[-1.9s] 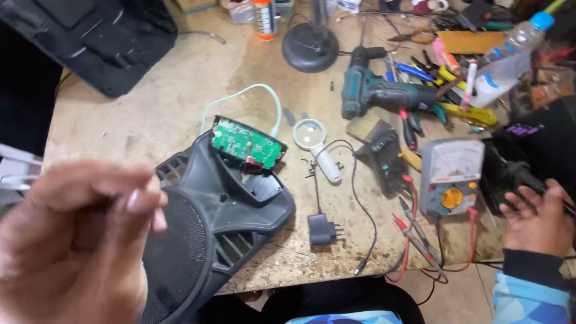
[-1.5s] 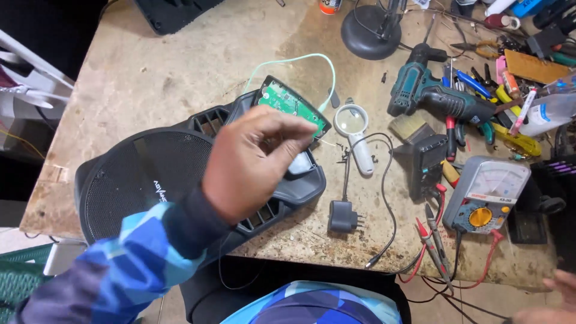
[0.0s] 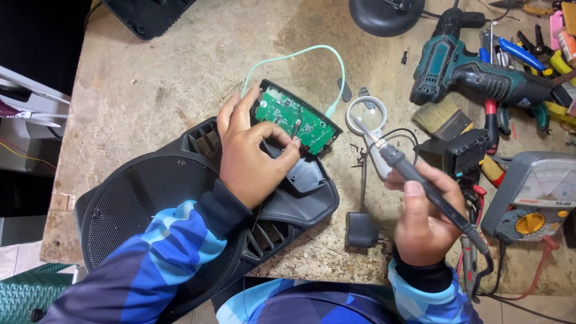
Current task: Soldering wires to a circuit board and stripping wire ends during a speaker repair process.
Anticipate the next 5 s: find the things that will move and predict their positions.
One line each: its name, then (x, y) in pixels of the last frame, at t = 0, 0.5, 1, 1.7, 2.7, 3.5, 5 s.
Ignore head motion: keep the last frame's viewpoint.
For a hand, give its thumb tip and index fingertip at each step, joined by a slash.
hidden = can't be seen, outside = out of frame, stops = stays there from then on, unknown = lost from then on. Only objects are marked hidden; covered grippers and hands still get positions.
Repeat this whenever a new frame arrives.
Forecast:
black soldering iron: (412, 176) (390, 175) (381, 170) (381, 171) (380, 170) (381, 170) (386, 171)
thin solder wire: (297, 138) (304, 143) (306, 144) stops
right hand: (412, 186)/(420, 166) (396, 181)/(396, 171) (392, 178)/(391, 168) stops

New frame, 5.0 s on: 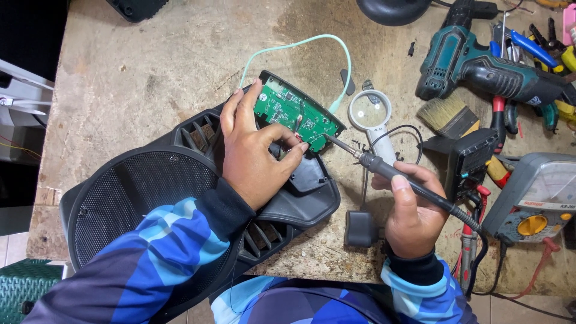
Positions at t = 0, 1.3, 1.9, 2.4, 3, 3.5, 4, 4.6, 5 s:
black soldering iron: (396, 176) (456, 161) (448, 111) (408, 84) outside outside outside stops
thin solder wire: (311, 140) (297, 123) hidden hidden hidden (238, 62) (241, 58) hidden hidden
left hand: (301, 143)/(293, 150) (295, 129)/(286, 137) (281, 112)/(273, 120) (285, 118)/(256, 128) (294, 125)/(260, 118) (273, 93)/(239, 87) (275, 82)/(246, 82) (294, 151)/(294, 127) (290, 146)/(303, 124)
right hand: (398, 178)/(396, 168) (443, 157)/(459, 137) (428, 108)/(426, 96) (373, 89)/(384, 80) outside outside (568, 237)/(572, 229) (323, 110)/(329, 117) (326, 110)/(335, 118)

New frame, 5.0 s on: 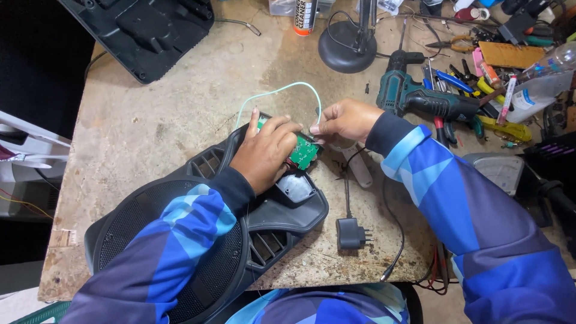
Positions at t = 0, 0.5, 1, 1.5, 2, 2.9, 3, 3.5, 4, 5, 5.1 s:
black soldering iron: (553, 191) (553, 191) (553, 191) (553, 191) outside outside outside outside outside (466, 158) (438, 152)
mint green USB cable: (284, 87) (283, 88) (293, 86) (263, 84) stops
thin solder wire: hidden hidden hidden hidden (287, 148) (272, 144) (275, 144) hidden hidden (288, 148) (288, 144)
green circuit board: (291, 142) (291, 143) (291, 144) (287, 145) (279, 141) (279, 141) (279, 141) (279, 141) (279, 141) (286, 142) (286, 143)
left hand: (282, 167)/(292, 146) (284, 162)/(292, 147) (283, 160)/(291, 146) (295, 172)/(286, 147) (284, 154)/(269, 163) (270, 149)/(263, 150) (272, 149)/(265, 151) (274, 153)/(267, 156) (274, 153)/(267, 155) (285, 148)/(279, 154) (283, 148)/(279, 154)
right hand: (309, 134)/(316, 140) (312, 132)/(316, 138) (320, 118)/(321, 123) (487, 177)/(459, 163) outside/(560, 204) outside outside (571, 268)/(573, 253) (572, 280)/(569, 258) (467, 165)/(465, 143) (431, 158)/(428, 141)

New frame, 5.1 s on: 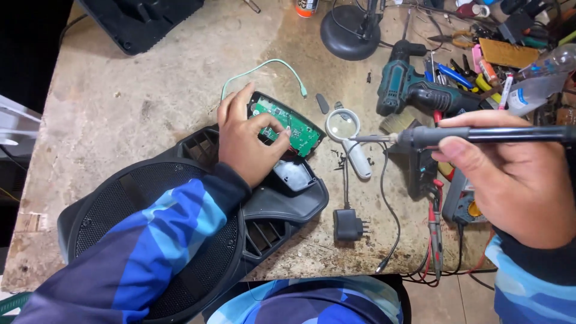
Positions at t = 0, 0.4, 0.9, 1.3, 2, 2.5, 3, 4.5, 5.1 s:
black soldering iron: (455, 137) (375, 91) (341, 86) (331, 83) (328, 84) (329, 84) (330, 83) stops
right hand: (446, 144)/(443, 126) (362, 114)/(356, 104) (332, 109)/(328, 100) (326, 107)/(322, 99) (325, 108)/(321, 99) (325, 108)/(321, 100) (326, 105)/(323, 99) stops

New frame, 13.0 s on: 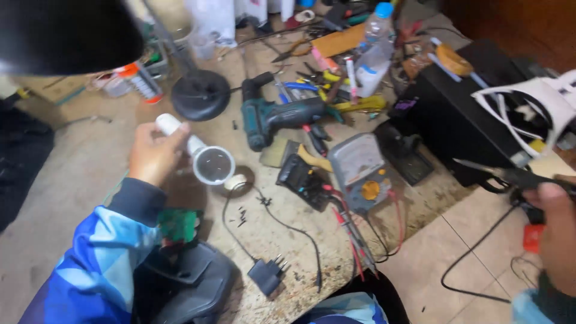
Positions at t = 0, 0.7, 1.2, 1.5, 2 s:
black soldering iron: (527, 178) (446, 151) (433, 155) (425, 149) (425, 149)
white magnifying glass: (200, 153) (215, 149) (228, 145) (235, 151) (235, 151)
left hand: (186, 124)/(165, 128) (206, 126)/(188, 134) (220, 125)/(209, 137) (210, 128)/(184, 117) outside/(253, 313)
right hand: (548, 183)/(555, 177) (441, 152)/(445, 148) (429, 164)/(421, 161) (429, 184)/(433, 175) (339, 263)/(342, 259)

